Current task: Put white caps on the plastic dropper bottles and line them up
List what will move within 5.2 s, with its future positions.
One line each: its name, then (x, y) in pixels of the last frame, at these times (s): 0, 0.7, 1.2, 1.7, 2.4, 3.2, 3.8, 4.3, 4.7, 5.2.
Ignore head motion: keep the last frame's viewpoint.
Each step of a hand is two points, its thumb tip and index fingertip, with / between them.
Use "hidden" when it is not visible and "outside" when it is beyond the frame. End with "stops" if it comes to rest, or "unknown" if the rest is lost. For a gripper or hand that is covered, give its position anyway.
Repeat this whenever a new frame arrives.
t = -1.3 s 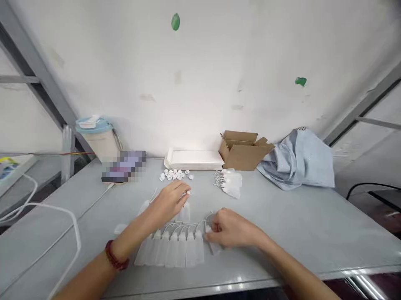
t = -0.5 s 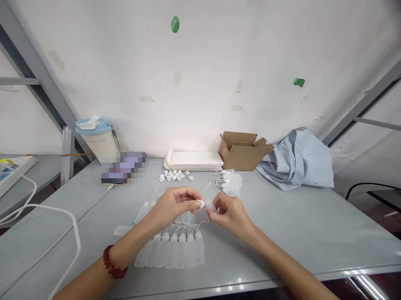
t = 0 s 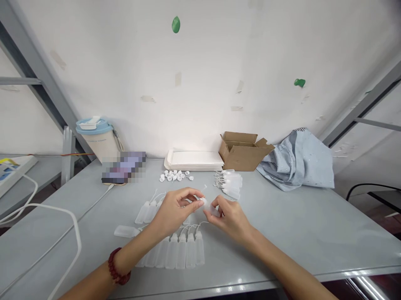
small white cap: (204, 202) (203, 203) (202, 204) (202, 203) (205, 201) (204, 206) (206, 213) (204, 209) stops
left hand: (203, 201)/(204, 199) (201, 200)/(202, 199) (201, 200)/(201, 200) (201, 199)/(201, 201) (205, 209)/(211, 207) (205, 204)/(201, 217) (205, 215)/(207, 214) (208, 210)/(206, 212) (208, 213)/(206, 214) (205, 212)/(207, 211)
right hand: (209, 210)/(216, 213) (206, 212)/(213, 213) (206, 209)/(211, 214) (202, 212)/(202, 203) (211, 197)/(210, 211) (206, 205)/(207, 214) (208, 200)/(214, 208) (210, 204)/(214, 212) (209, 206)/(212, 212) (208, 204)/(209, 210)

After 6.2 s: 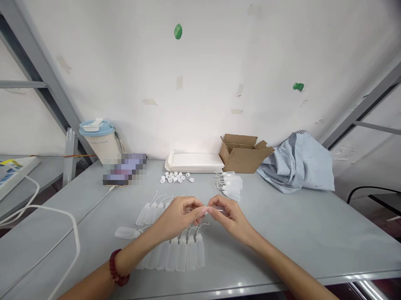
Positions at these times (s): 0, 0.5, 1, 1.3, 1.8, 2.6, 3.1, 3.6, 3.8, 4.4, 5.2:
translucent dropper bottle: (214, 210) (213, 210) (214, 211) (215, 214) (215, 215) (212, 211) (212, 210) (211, 206) (212, 205) (212, 206) (214, 200)
small white cap: (205, 209) (206, 210) (207, 211) (208, 214) (209, 215) (201, 212) (205, 212) (202, 208) (203, 208) (204, 208) (207, 201)
left hand: (209, 208)/(207, 217) (205, 211)/(205, 220) (209, 210)/(207, 222) (210, 215)/(205, 230) (207, 218)/(208, 220) (206, 211)/(206, 227) (200, 216)/(196, 224) (202, 204)/(197, 226) (203, 202)/(199, 225) (207, 210)/(197, 228) (200, 207)/(203, 210)
right hand: (209, 207)/(210, 213) (209, 205)/(213, 211) (213, 205)/(214, 211) (213, 201)/(214, 208) (212, 198)/(214, 206) (213, 213)/(207, 210) (210, 204)/(209, 213) (211, 207)/(205, 206) (213, 207)/(206, 206) (213, 207)/(207, 208) (217, 196)/(212, 200)

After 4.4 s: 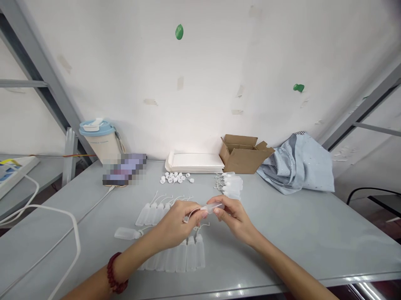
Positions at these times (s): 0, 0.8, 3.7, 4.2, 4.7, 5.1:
translucent dropper bottle: (212, 207) (214, 200) (229, 195) (231, 201) stops
small white cap: (204, 209) (207, 202) (221, 189) (224, 196) stops
small white cap: (192, 180) (192, 180) (192, 180) (192, 180) (194, 186) (193, 202)
left hand: (207, 210)/(197, 229) (200, 208)/(203, 211) unknown
right hand: (213, 207)/(207, 209) (217, 197)/(212, 201) (223, 190)/(220, 194) (214, 212)/(214, 220) (212, 221)/(216, 229) (210, 234)/(214, 241)

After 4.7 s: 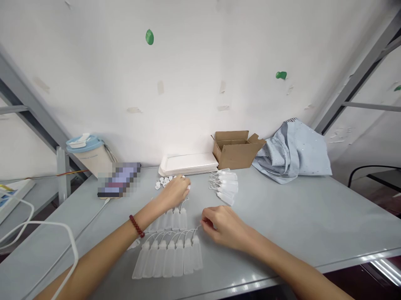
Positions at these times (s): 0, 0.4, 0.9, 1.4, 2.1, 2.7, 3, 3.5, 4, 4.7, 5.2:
translucent dropper bottle: (197, 253) (197, 253) (196, 253) (204, 242) (204, 210) (204, 212) (202, 213) (203, 212) (203, 211) (204, 213) (199, 223)
small white cap: (189, 187) (186, 205) (191, 208) (190, 207) (190, 208) (191, 210) (189, 207) (191, 209) (192, 211) (193, 212) (188, 224)
left hand: (187, 187)/(189, 189) (189, 207)/(189, 206) (189, 210)/(196, 207) (189, 210)/(195, 208) (192, 207)/(194, 209) (193, 208)/(193, 216) (193, 211)/(195, 214) (192, 207)/(192, 221) (194, 213)/(195, 218) (193, 209)/(191, 228) (187, 223)/(199, 223)
right hand: (206, 221)/(211, 229) (204, 234)/(209, 240) (200, 248)/(215, 249) (202, 239)/(214, 243) (202, 212)/(208, 211) (201, 214)/(203, 212) (199, 216)/(204, 213) (200, 215)/(203, 211) (201, 213)/(203, 210) (201, 214)/(202, 209) (195, 227)/(194, 219)

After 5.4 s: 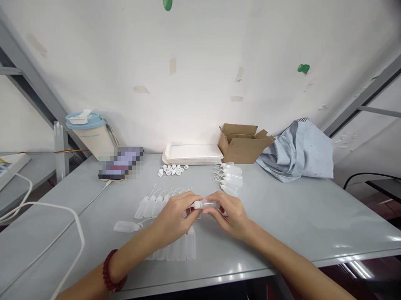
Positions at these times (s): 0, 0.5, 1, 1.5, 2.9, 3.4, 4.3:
translucent dropper bottle: (209, 205) (211, 201) (210, 203) (208, 200) (209, 201) (208, 202) (209, 192)
small white cap: (198, 204) (201, 200) (204, 202) (200, 200) (201, 203) (200, 204) (204, 192)
left hand: (200, 207)/(205, 209) (201, 200)/(202, 209) (198, 207)/(204, 208) (201, 198)/(200, 214) (203, 201)/(198, 222) (201, 207)/(193, 222) (195, 197)/(197, 198)
right hand: (205, 209)/(206, 203) (210, 203)/(209, 198) (211, 195)/(212, 206) (209, 203)/(207, 196) (209, 202)/(205, 198) (209, 201)/(206, 203) (214, 187)/(212, 192)

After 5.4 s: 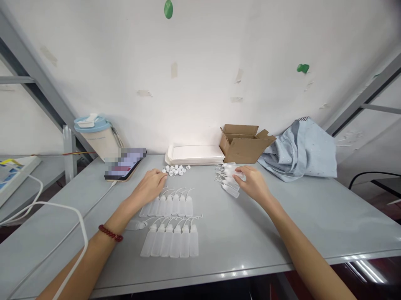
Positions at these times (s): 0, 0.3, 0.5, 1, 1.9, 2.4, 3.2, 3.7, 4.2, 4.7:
translucent dropper bottle: (194, 242) (194, 242) (194, 242) (194, 242) (201, 235) (208, 203) (210, 203) stops
small white cap: hidden hidden (164, 174) (174, 177) (196, 192) (196, 192) (201, 196) stops
left hand: (166, 177)/(168, 180) (166, 177)/(168, 180) (164, 178)/(165, 178) (176, 179)/(179, 176) (200, 193)/(197, 191) (200, 193)/(199, 192) (202, 191)/(199, 196) (203, 191)/(201, 203) (202, 194)/(198, 207) (203, 196)/(201, 206)
right hand: (236, 175)/(234, 173) (236, 174)/(235, 174) (230, 178)/(231, 182) (199, 233)/(218, 237) (198, 234)/(213, 239) (207, 208)/(215, 210) (205, 205)/(213, 205) (206, 202)/(210, 200) stops

